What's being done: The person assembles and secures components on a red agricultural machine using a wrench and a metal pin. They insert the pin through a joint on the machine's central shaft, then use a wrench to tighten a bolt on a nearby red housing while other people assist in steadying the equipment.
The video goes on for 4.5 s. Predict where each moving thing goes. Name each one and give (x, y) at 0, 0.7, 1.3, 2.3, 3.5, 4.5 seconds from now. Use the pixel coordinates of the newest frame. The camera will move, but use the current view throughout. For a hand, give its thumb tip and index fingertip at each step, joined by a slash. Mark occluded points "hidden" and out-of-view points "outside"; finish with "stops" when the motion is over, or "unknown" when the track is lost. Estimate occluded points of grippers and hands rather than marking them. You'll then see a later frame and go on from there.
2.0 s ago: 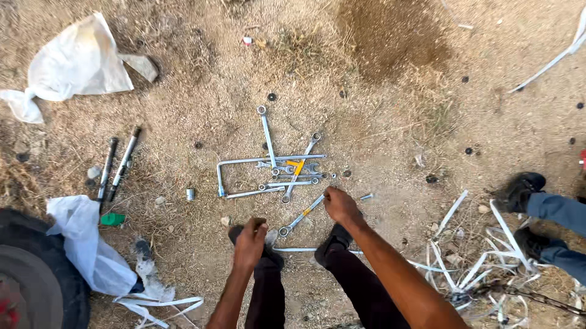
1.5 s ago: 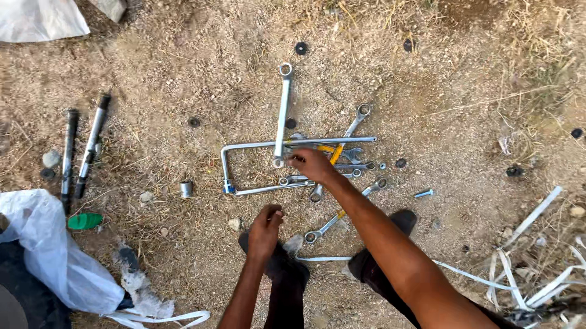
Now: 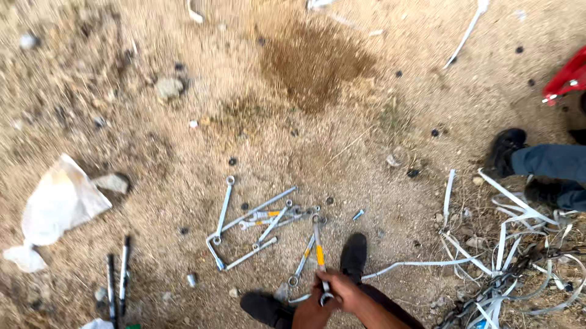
ring wrench with yellow band: (320, 259) hidden hidden outside outside outside
left hand: (322, 289)/(315, 278) outside outside unknown
right hand: (317, 272)/(314, 280) outside outside outside outside outside

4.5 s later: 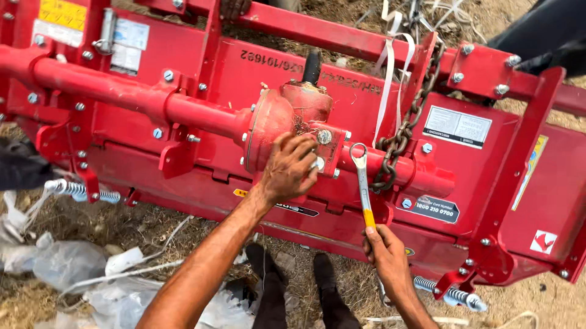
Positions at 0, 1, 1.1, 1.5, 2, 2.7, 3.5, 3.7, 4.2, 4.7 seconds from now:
ring wrench with yellow band: (369, 219) (368, 203) (368, 201) (399, 197) (379, 200) (387, 170) (376, 183) (379, 183) (376, 183) (364, 185)
left hand: (314, 170)/(316, 157) (311, 162)/(312, 142) (312, 162)/(312, 143) (307, 159)/(306, 145) (318, 162)/(314, 153) (314, 158)/(312, 152) (308, 158)/(309, 148) stops
right hand: (371, 230)/(364, 239) (371, 202)/(374, 213) (370, 203)/(375, 215) (373, 200)/(366, 197) (370, 190)/(369, 182) (376, 166)/(367, 166) (421, 216)/(405, 211) (497, 213)/(481, 200) (498, 226)/(477, 206) (483, 204)/(464, 188)

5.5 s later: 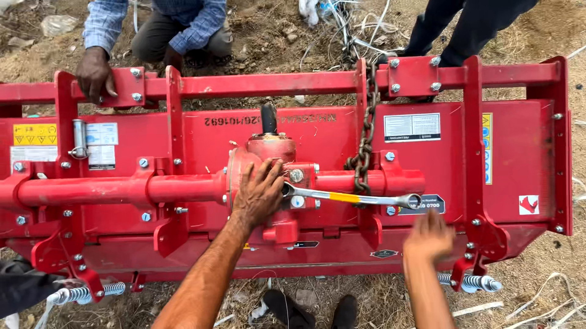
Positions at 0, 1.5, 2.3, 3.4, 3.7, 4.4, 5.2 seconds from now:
ring wrench with yellow band: (346, 197) (280, 135) (284, 136) stops
left hand: (281, 190)/(280, 179) (272, 182)/(263, 181) stops
right hand: (463, 228)/(443, 212) (290, 146)/(295, 143) (286, 196)/(291, 184) (283, 198)/(286, 187) (287, 198)/(284, 189) (283, 202)/(288, 187) (283, 198)/(290, 188)

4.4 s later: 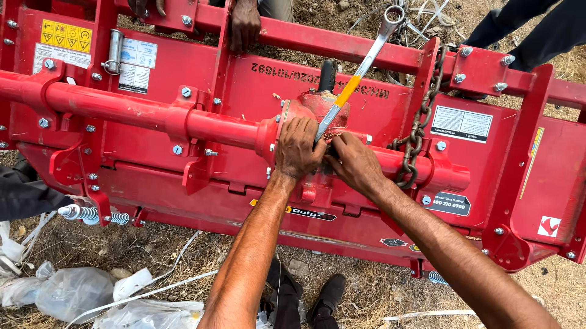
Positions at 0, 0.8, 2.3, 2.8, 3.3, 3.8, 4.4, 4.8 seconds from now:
ring wrench with yellow band: (348, 91) (349, 91) (350, 86) (354, 86) (357, 85) (361, 88) (365, 94) (366, 94)
left hand: (321, 139)/(313, 133) (321, 140)/(314, 132) (325, 136)/(317, 125) (328, 135)/(321, 123) (335, 134)/(326, 123) (333, 134)/(327, 122) (337, 142)/(330, 132) (337, 143)/(330, 131)
right hand: (328, 160)/(336, 145) (330, 156)/(338, 147) (330, 144)/(338, 133) (336, 146)/(341, 137) (342, 143)/(342, 122) (343, 143)/(348, 129) (344, 154)/(352, 143) (343, 157)/(350, 142)

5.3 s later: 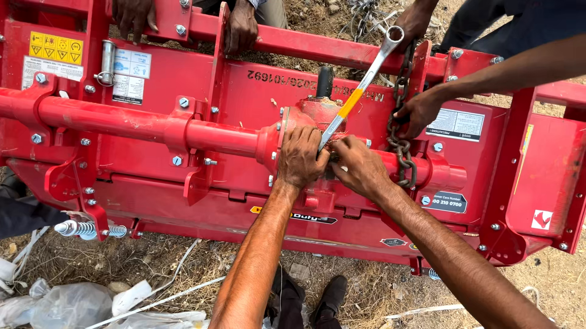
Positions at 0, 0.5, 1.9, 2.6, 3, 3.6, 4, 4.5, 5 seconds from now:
ring wrench with yellow band: (351, 103) (348, 103) outside (267, 270) (232, 219) (209, 198) (204, 202) (187, 191) (135, 213)
left hand: (324, 150)/(317, 141) (324, 151)/(317, 141) outside outside/(147, 318) outside outside outside outside outside
right hand: (335, 166)/(334, 147) (343, 160)/(343, 146) (392, 293)/(363, 281) (254, 273)/(245, 265) (212, 224)/(212, 217) (193, 203)/(195, 198) (176, 194)/(188, 185) (175, 193)/(179, 193) (122, 217)/(128, 219)

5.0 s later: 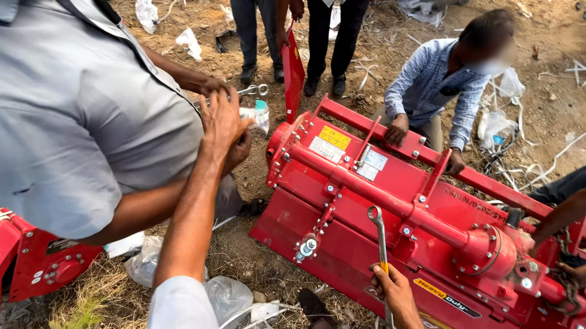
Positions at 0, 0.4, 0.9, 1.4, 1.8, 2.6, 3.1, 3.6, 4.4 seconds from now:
ring wrench with yellow band: (385, 269) (384, 266) (452, 279) outside outside outside outside outside outside
small clear plastic parts bag: (249, 116) (274, 194) (410, 277) outside outside outside outside outside outside
left hand: (249, 114)/(227, 85) (276, 186)/(272, 180) (411, 281)/(406, 249) (531, 312)/(526, 312) outside outside outside outside outside
right hand: (377, 268)/(371, 271) (375, 264)/(370, 268) (434, 285)/(429, 281) outside outside outside outside outside outside

